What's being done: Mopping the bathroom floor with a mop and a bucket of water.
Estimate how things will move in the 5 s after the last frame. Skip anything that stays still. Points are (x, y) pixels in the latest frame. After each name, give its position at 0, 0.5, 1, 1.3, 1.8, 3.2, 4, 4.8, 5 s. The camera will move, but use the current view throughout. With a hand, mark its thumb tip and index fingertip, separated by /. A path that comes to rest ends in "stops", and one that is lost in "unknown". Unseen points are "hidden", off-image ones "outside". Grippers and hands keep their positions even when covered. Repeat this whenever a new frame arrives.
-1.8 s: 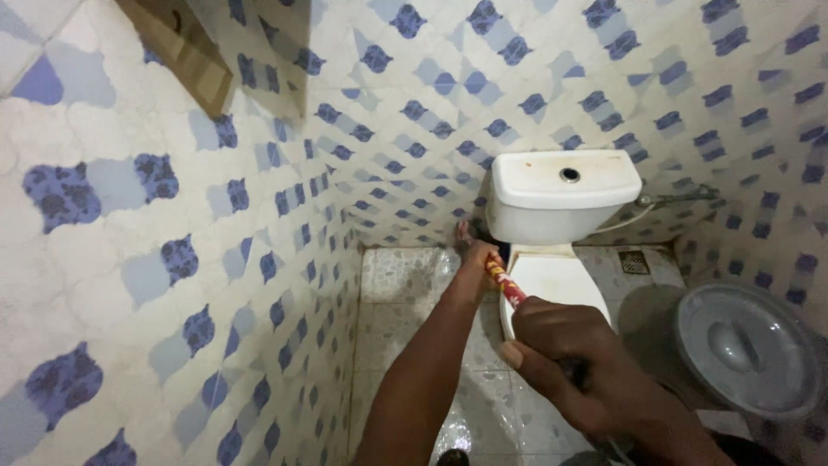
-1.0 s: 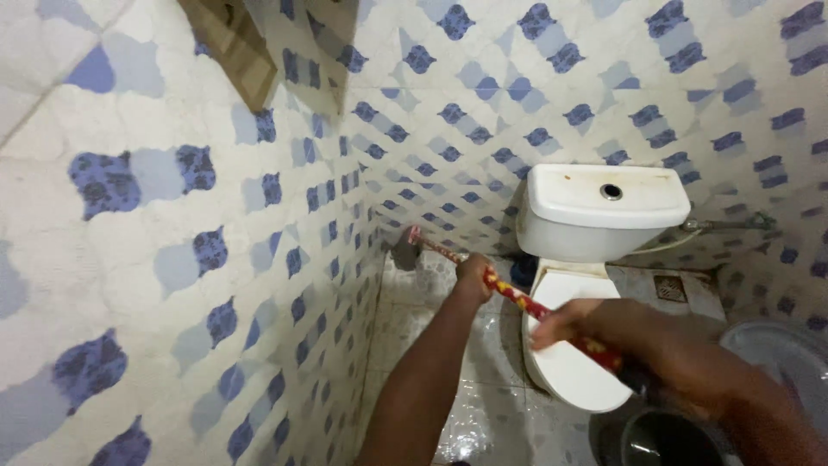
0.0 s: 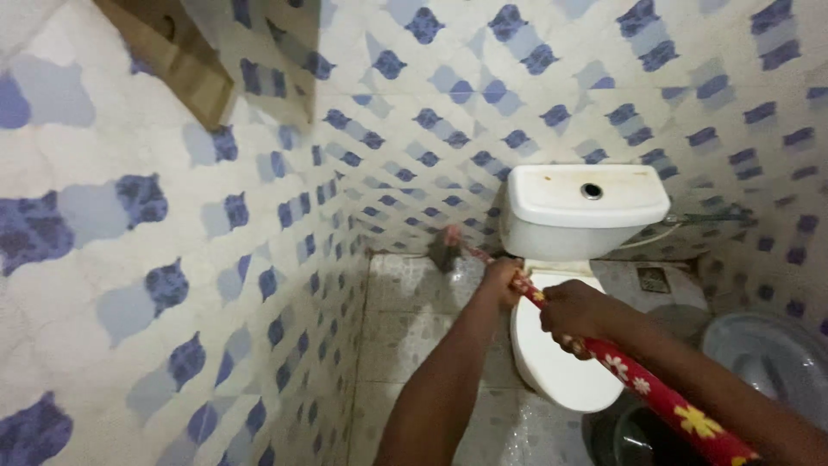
mop with red floral handle: (523, 286) (467, 297) (508, 302) (511, 306) (434, 327) (542, 435) outside outside outside
left hand: (515, 261)/(512, 267) (465, 269)/(460, 269) (498, 269)/(495, 274) (503, 275)/(499, 278) (427, 289)/(425, 293) (566, 435)/(571, 456) outside outside outside
right hand: (535, 312)/(540, 327) (487, 338)/(488, 341) (538, 355)/(529, 337) (531, 355)/(533, 353) (450, 383)/(445, 369) outside outside outside outside

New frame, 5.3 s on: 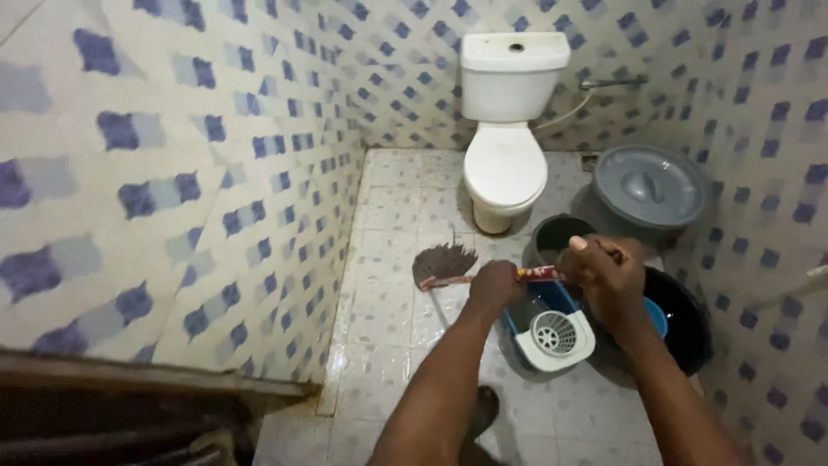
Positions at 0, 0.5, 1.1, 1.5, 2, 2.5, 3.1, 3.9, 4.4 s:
mop with red floral handle: (498, 276) (455, 315) (553, 347) (555, 357) (523, 345) (607, 347) outside outside outside
left hand: (517, 281)/(511, 276) (464, 317)/(457, 314) (575, 334)/(566, 334) (580, 341)/(563, 337) (530, 321)/(524, 327) (628, 326)/(608, 330) outside outside (516, 428)/(509, 422)
right hand: (572, 237)/(577, 270) (514, 284)/(533, 313) (683, 315)/(711, 348) (651, 347)/(680, 369) (552, 327)/(583, 339) (732, 262)/(733, 287) outside outside (522, 447)/(512, 421)

